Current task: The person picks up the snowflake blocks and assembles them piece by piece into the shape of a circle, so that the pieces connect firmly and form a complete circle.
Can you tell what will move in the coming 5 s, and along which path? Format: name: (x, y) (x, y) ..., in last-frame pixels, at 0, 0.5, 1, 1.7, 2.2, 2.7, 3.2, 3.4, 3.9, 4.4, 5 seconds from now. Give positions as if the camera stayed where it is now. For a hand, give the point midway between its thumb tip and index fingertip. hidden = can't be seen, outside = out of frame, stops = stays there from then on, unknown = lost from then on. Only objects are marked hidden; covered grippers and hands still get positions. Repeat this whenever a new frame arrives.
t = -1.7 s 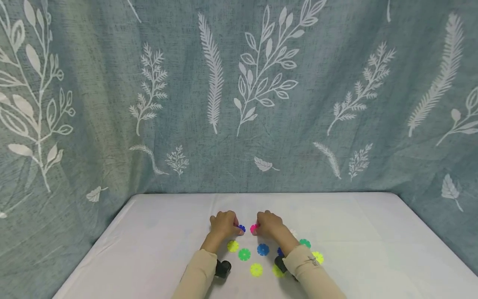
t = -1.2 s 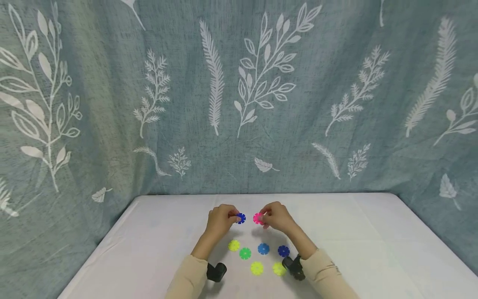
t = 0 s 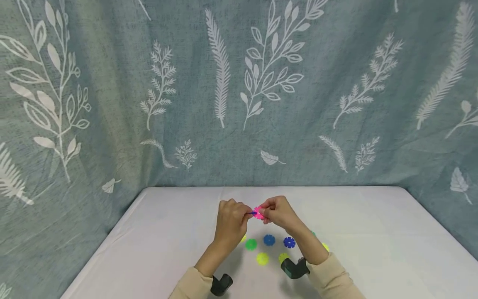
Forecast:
dark blue snowflake block: (252, 213) (241, 222) (223, 223) (223, 221) (239, 220) (244, 220) (240, 231) (237, 233) (228, 238) (228, 239) (234, 240)
pink snowflake block: (259, 213) (248, 218) (229, 217) (228, 215) (243, 214) (248, 215) (242, 219) (237, 221) (229, 226) (232, 228) (238, 228)
yellow snowflake block: (243, 238) (243, 238) (243, 238) (241, 225) (254, 212) (254, 214) (251, 215) (246, 216) (236, 220) (237, 220) (244, 221)
light green snowflake block: (251, 244) (251, 244) (251, 244) (251, 244) (251, 244) (251, 244) (251, 244) (251, 244) (249, 245) (249, 225) (251, 217)
left hand: (242, 211) (237, 218) (222, 217) (221, 214) (236, 214) (242, 216) (238, 214) (235, 215) (226, 219) (226, 220) (234, 221)
right hand: (250, 209) (240, 214) (234, 224) (233, 224) (246, 209) (248, 212) (243, 207) (237, 210) (243, 240) (240, 220) (244, 211)

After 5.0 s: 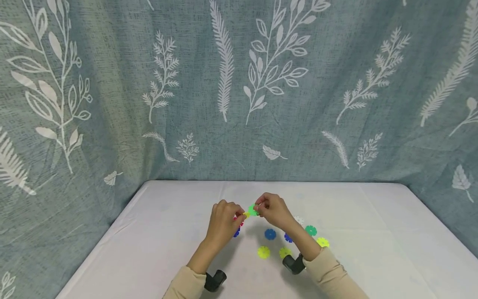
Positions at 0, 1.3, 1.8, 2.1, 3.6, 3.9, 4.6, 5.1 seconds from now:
dark blue snowflake block: (236, 233) hidden (238, 243) (239, 245) (245, 248) (244, 251) stops
pink snowflake block: (240, 222) hidden hidden hidden (242, 240) (241, 242) stops
yellow snowflake block: (246, 214) hidden hidden (244, 224) hidden (245, 231) (240, 236) (241, 236)
light green snowflake block: (253, 211) (249, 215) (246, 216) (249, 217) (245, 219) (244, 222) (239, 224) (242, 228)
light blue snowflake block: (270, 234) (270, 234) (268, 233) (268, 231) (252, 215) (251, 216) stops
yellow snowflake block: (264, 252) (264, 252) (264, 252) (264, 252) (264, 252) (264, 252) (263, 252) (261, 218)
right hand: (245, 205) (242, 207) (258, 228) (256, 230) (245, 207) (244, 210) (253, 248) (251, 214)

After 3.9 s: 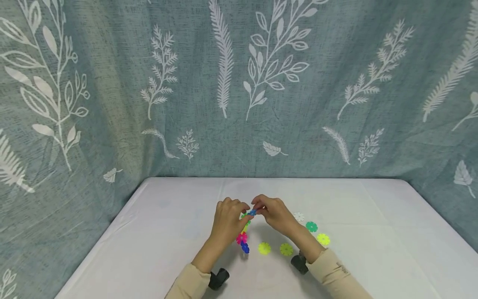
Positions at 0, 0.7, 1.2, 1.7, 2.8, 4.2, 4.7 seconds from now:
dark blue snowflake block: (245, 248) (242, 249) (245, 251) (245, 250) (247, 258) (263, 266) (263, 266)
pink snowflake block: (242, 238) (239, 240) (240, 242) (243, 243) (242, 249) (255, 259) (255, 261)
yellow snowflake block: (246, 228) (241, 232) (242, 233) hidden hidden (252, 248) (251, 250)
light green snowflake block: (245, 218) (239, 220) (243, 224) hidden hidden (254, 240) (252, 242)
yellow snowflake block: (264, 248) (263, 248) (262, 215) (259, 213) (254, 216) (259, 221) (257, 222)
yellow snowflake block: (286, 249) (286, 249) (286, 249) (286, 249) (286, 249) (267, 217) (265, 218)
left hand: (242, 212) (236, 215) (239, 216) (242, 216) (247, 215) (251, 219) (248, 222)
right hand: (245, 207) (253, 244) (252, 210) (249, 207) (254, 208) (259, 215) (255, 215)

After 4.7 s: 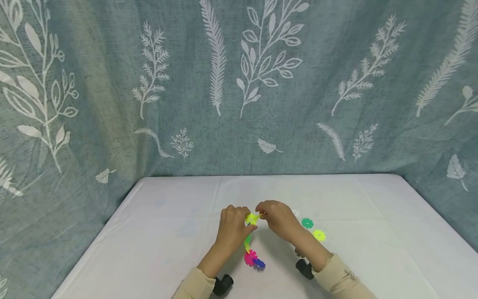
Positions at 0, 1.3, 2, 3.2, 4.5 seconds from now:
white snowflake block: hidden hidden (270, 210) (263, 215) (264, 218)
right hand: (250, 212) (263, 209) (260, 207) (253, 210) (254, 213)

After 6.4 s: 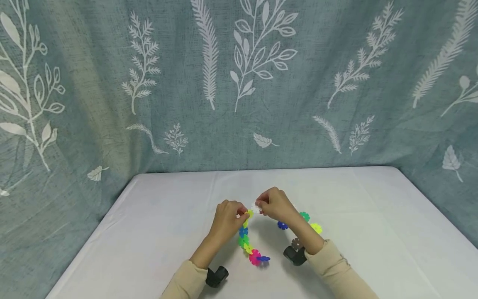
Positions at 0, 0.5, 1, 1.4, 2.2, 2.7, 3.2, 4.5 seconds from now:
dark blue snowflake block: (263, 259) (260, 263) (257, 264) (261, 265) (260, 265) (264, 269) (271, 268) (273, 265)
pink snowflake block: (255, 257) (252, 260) (248, 262) (251, 263) (250, 264) (254, 267) (261, 270) (263, 271)
yellow snowflake block: (249, 248) (246, 250) (242, 253) (244, 254) (243, 255) (247, 258) (252, 263) (254, 267)
light green snowflake block: (244, 241) (243, 241) (239, 245) (239, 246) (239, 247) (241, 250) (245, 256) (246, 262)
light blue snowflake block: (243, 232) (246, 233) hidden hidden hidden (243, 242) (243, 246) (242, 252)
yellow snowflake block: (245, 223) (249, 224) hidden hidden hidden hidden (245, 238) (241, 243)
white snowflake block: (257, 208) (256, 213) (253, 215) (252, 213) (253, 215) (254, 216) (252, 219) hidden
dark blue snowflake block: (282, 224) (282, 224) (282, 224) (282, 223) (282, 220) (263, 214) (259, 216) (253, 217)
white snowflake block: hidden (292, 208) (292, 208) (292, 208) (292, 208) (292, 208) (292, 208) (271, 212)
right hand: (247, 203) (246, 207) (247, 210) (269, 222) (269, 218) (256, 212) (251, 214) (259, 208)

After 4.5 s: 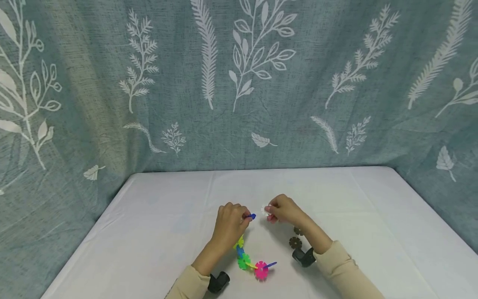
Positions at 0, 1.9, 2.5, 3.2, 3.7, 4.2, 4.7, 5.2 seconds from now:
dark blue snowflake block: (271, 264) (288, 256) (286, 253) (287, 252) (285, 247) stops
pink snowflake block: (261, 271) (281, 265) (280, 263) (282, 262) (282, 258) stops
yellow snowflake block: (252, 267) (272, 265) (270, 263) (273, 264) stops
light green snowflake block: (244, 262) (261, 267) (260, 265) (263, 268) stops
light blue snowflake block: (240, 252) (253, 259) (252, 258) (254, 262) stops
yellow snowflake block: (239, 243) (246, 251) (245, 251) (246, 255) (245, 259) stops
white snowflake block: (269, 211) (255, 215) (255, 215) (254, 219) hidden hidden hidden hidden
teal green snowflake block: hidden (300, 214) (269, 212) (259, 217) (258, 216) (253, 215) (254, 218) (257, 217)
brown snowflake block: (299, 230) (299, 230) (299, 230) (299, 230) (299, 230) (299, 230) (285, 219) (263, 215)
right hand: (257, 208) (287, 210) (262, 211) (252, 215) (257, 207) (283, 218) (275, 215) (254, 208)

